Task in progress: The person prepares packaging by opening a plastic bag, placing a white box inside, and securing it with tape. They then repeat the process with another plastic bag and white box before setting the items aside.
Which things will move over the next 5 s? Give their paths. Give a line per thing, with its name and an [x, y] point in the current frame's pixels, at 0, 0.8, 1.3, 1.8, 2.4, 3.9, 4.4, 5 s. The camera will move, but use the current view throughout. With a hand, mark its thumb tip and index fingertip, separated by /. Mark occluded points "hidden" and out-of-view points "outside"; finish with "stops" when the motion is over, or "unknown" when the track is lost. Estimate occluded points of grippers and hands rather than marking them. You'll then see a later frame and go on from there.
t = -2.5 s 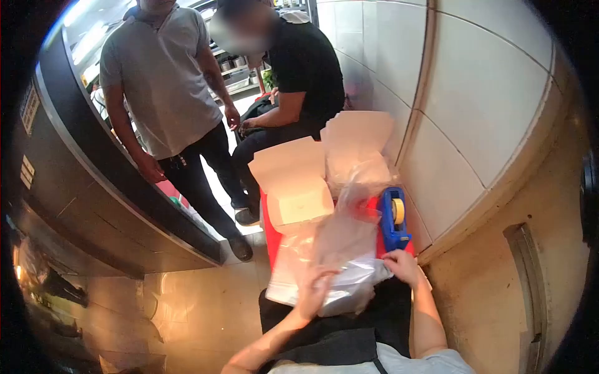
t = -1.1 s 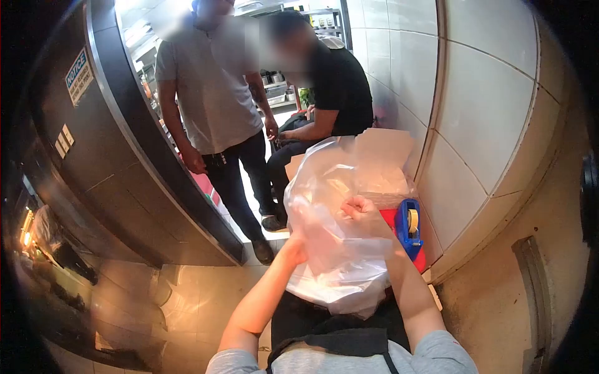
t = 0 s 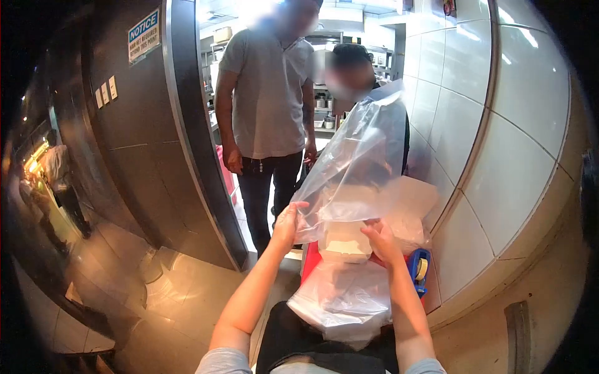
clear plastic sheet: [354, 168] [349, 221] [347, 220] [346, 224] [346, 224] [342, 230] [346, 224] [351, 217]
white paper takeout box: [346, 224] [346, 224] [346, 224] [346, 224] [346, 224] [344, 224] [346, 218] [353, 209]
left hand: [293, 203]/[307, 204] [309, 239]/[306, 221] [316, 245]/[314, 234] [319, 252]/[311, 227] [356, 249]/[363, 235] [325, 242]/[324, 226] [334, 250]/[333, 250] [339, 236]/[340, 232]
right hand: [369, 227]/[369, 211] [381, 264]/[388, 256] [337, 272]/[339, 245] [372, 242]/[387, 229] [378, 217]/[391, 207] [353, 243]/[355, 235] [352, 251]/[352, 251] [352, 244]/[355, 245]

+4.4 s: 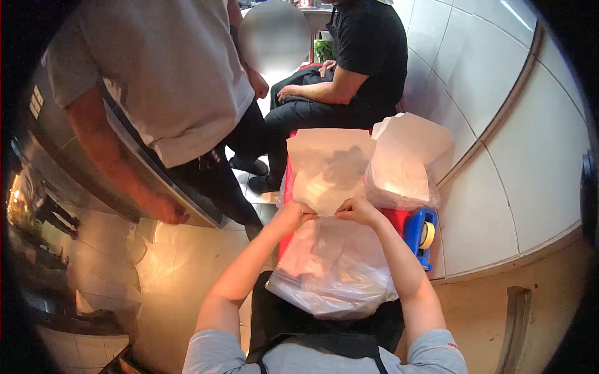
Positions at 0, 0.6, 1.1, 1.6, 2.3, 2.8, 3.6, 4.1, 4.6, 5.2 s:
clear plastic sheet: [328, 182] [334, 175] [338, 222] [381, 193] [413, 170] stops
white paper takeout box: [328, 174] [335, 162] [346, 205] [399, 298] [417, 158] stops
left hand: [314, 217]/[313, 216] [318, 202]/[320, 197] [324, 268]/[335, 274] [384, 237]/[390, 224] [323, 236]/[328, 215] [324, 261]/[321, 231] [388, 303]/[387, 295] [384, 297]/[388, 288] [393, 300]/[397, 292] [417, 270]/[420, 271]
right hand: [339, 216]/[338, 214] [338, 209]/[342, 209] [342, 289]/[347, 284] [389, 278]/[385, 272] [390, 204]/[387, 192] [397, 283]/[401, 262] [397, 308]/[396, 291] [390, 299]/[394, 293] [434, 271]/[438, 263] [434, 276]/[437, 276]

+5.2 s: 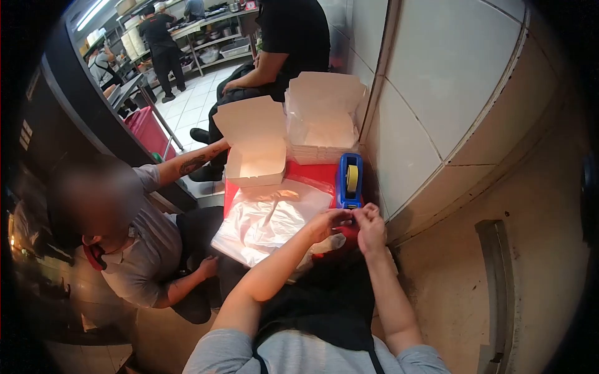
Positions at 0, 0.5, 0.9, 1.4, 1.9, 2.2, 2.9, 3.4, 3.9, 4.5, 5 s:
strip of clear tape: hidden hidden [351, 191] [352, 217] [352, 221] [352, 221] [356, 219] [363, 219] [300, 192] [270, 181] [268, 178]
left hand: [343, 209]/[349, 212] [330, 195]/[333, 198] [333, 203]/[336, 207] [344, 204]/[347, 212] [348, 212]/[350, 217] [351, 213]/[351, 219] [351, 210]/[355, 214] [358, 215]/[365, 218] [293, 197]/[296, 177] [262, 185]/[256, 159] [246, 186]/[241, 159]
right hand: [356, 210]/[359, 210] [355, 192]/[354, 200] [358, 192]/[358, 193] [351, 229]/[352, 228] [351, 230]/[352, 232] [351, 228]/[354, 228] [359, 226]/[356, 228] [376, 224]/[367, 219] [319, 221]/[312, 216] [281, 189]/[281, 182] [291, 171]/[279, 166]

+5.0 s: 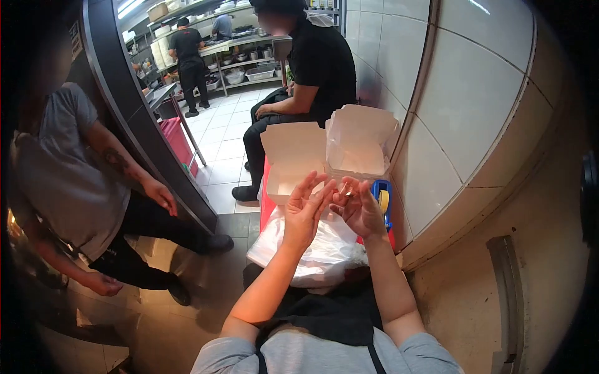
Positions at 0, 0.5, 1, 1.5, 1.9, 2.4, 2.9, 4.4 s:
strip of clear tape: [338, 189] [329, 184] [332, 208] [384, 224] [385, 226] [383, 226] [374, 201] [293, 195]
left hand: [319, 194]/[315, 171] [309, 193]/[306, 171] [330, 204]/[325, 188] [385, 217]/[383, 213] [386, 218]/[384, 216] [384, 219]/[381, 218] [373, 199]/[371, 196] [290, 210]/[286, 181]
right hand: [358, 185]/[346, 181] [349, 184]/[334, 180] [335, 214]/[337, 219] [385, 231]/[382, 235] [385, 232]/[381, 238] [382, 232]/[381, 237] [401, 245]/[394, 242] [300, 192]/[308, 171]

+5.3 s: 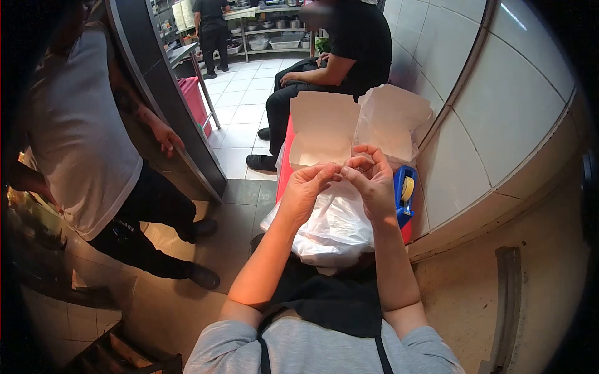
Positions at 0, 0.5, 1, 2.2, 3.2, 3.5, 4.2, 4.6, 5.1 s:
strip of clear tape: [341, 169] [333, 163] [324, 161] [322, 150] hidden hidden hidden hidden hidden
left hand: [329, 167]/[337, 167] [331, 164]/[330, 165] [325, 165]/[320, 162] [322, 155]/[320, 155] [324, 194]/[327, 190] [307, 207]/[310, 202] [304, 214]/[302, 203] [379, 242]/[380, 237] [319, 220]/[317, 211]
right hand: [345, 169]/[354, 149] [336, 168]/[350, 148] [330, 166]/[343, 149] [363, 218]/[370, 208] [414, 216]/[411, 221] [406, 217]/[404, 225] [378, 246]/[385, 238] [380, 251]/[383, 246] [361, 216]/[368, 207]

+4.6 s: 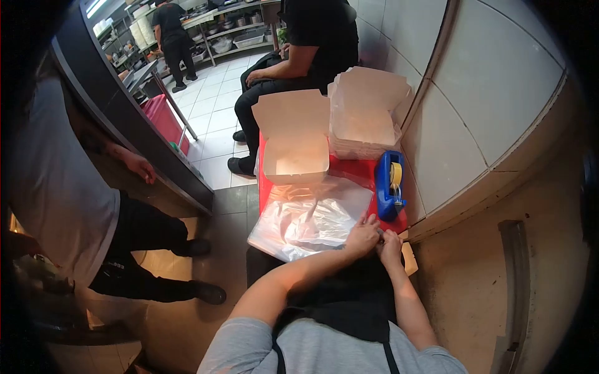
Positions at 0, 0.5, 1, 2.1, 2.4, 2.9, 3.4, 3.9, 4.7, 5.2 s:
clear plastic sheet: [311, 220] [311, 220] [311, 220] [313, 226] [321, 238] [272, 309] outside [205, 228] [199, 188] [297, 272]
left hand: [373, 238]/[373, 232] [306, 226]/[302, 217] [289, 214]/[286, 206] [311, 252]/[312, 240] [287, 259]/[311, 255] [224, 359]/[213, 367] outside/[158, 359] [94, 246]/[67, 143] [142, 249]/[93, 193] [230, 287]/[243, 249]
right hand: [376, 245]/[378, 240] [350, 212]/[356, 202] [347, 214]/[349, 212] [348, 242]/[342, 242] [325, 278]/[319, 274] [371, 247]/[366, 215] [298, 258]/[290, 251] [300, 191]/[292, 166] [378, 142]/[369, 126] [356, 252]/[331, 235]

